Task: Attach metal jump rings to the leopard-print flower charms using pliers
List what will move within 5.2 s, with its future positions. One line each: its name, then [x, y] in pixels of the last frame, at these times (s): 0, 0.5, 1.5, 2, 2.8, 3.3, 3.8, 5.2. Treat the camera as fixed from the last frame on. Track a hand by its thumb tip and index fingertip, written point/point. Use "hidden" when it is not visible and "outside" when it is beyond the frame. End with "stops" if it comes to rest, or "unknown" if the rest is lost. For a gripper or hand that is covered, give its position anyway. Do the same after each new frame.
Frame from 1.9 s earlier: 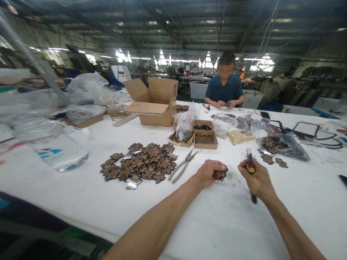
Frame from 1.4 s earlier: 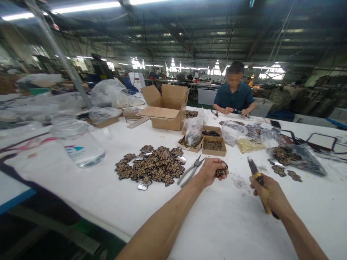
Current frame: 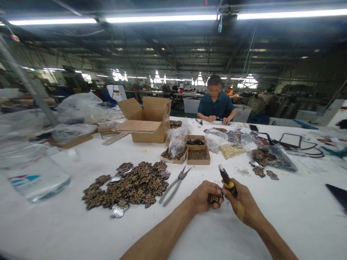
leopard-print flower charm: [215, 198] [213, 188] [207, 181] [208, 182] [209, 183] [210, 183] stops
left hand: [220, 194]/[224, 194] [217, 182]/[217, 183] [213, 180]/[215, 182] [214, 182]/[216, 182] [214, 183]/[215, 183] [215, 184]/[216, 183] [217, 187]/[218, 187] [216, 187]/[218, 186]
right hand: [224, 189]/[224, 189] [235, 188]/[231, 175] [235, 196]/[225, 177] [237, 196]/[226, 177] [237, 193]/[226, 178] [236, 190]/[228, 180] [237, 189]/[230, 182] [237, 191]/[229, 179]

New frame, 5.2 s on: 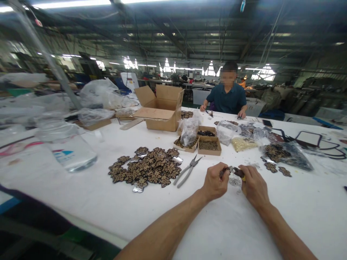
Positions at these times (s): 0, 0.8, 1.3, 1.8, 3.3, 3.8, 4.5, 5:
yellow and black handled pliers: [241, 175] [263, 171] [271, 178] hidden [284, 188] stops
leopard-print flower charm: [223, 171] [225, 172] [187, 163] hidden hidden hidden hidden hidden
left hand: [229, 173]/[230, 172] [229, 174]/[231, 173] [191, 163]/[192, 165] [196, 165]/[196, 161] [225, 176]/[226, 172] [226, 175]/[227, 172] [226, 173]/[227, 170] [225, 172]/[227, 170]
right hand: [246, 179]/[239, 168] [260, 175]/[258, 163] [263, 178]/[262, 167] unknown

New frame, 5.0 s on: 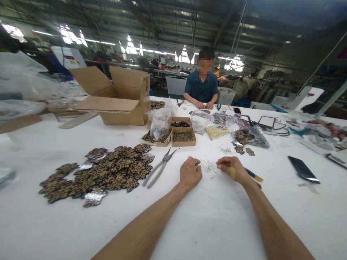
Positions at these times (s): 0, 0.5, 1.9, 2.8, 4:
leopard-print flower charm: [240, 149] [240, 149] [219, 152] [207, 165] [202, 165]
left hand: [199, 167]/[201, 164] [199, 167]/[201, 164] [204, 165]/[202, 160] [208, 168]/[205, 165] [206, 165]/[203, 164]
right hand: [219, 167]/[218, 166] [227, 157]/[227, 157] [223, 153]/[224, 152] [209, 162]/[208, 159] [222, 177]/[221, 179]

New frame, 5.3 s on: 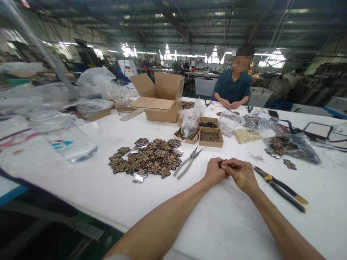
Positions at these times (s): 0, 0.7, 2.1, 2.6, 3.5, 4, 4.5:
leopard-print flower charm: [222, 164] [226, 164] [227, 164] [227, 164] [229, 165] hidden hidden
right hand: [224, 167]/[223, 165] [233, 164]/[233, 162] [233, 160]/[234, 159] [230, 163]/[231, 163] [232, 165]/[233, 169] stops

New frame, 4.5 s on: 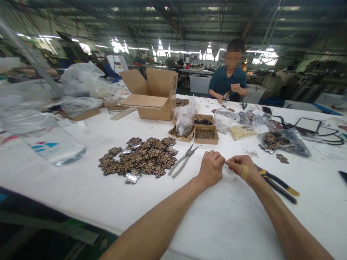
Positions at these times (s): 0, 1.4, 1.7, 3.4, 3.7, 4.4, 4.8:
left hand: [223, 163]/[225, 164] [221, 162]/[222, 162] [221, 161]/[223, 162] [224, 173]/[223, 171] [224, 173]/[223, 171] [223, 168]/[225, 167] [224, 166]/[226, 165]
right hand: [227, 163]/[228, 166] [239, 163]/[240, 165] [241, 170]/[240, 170] unknown

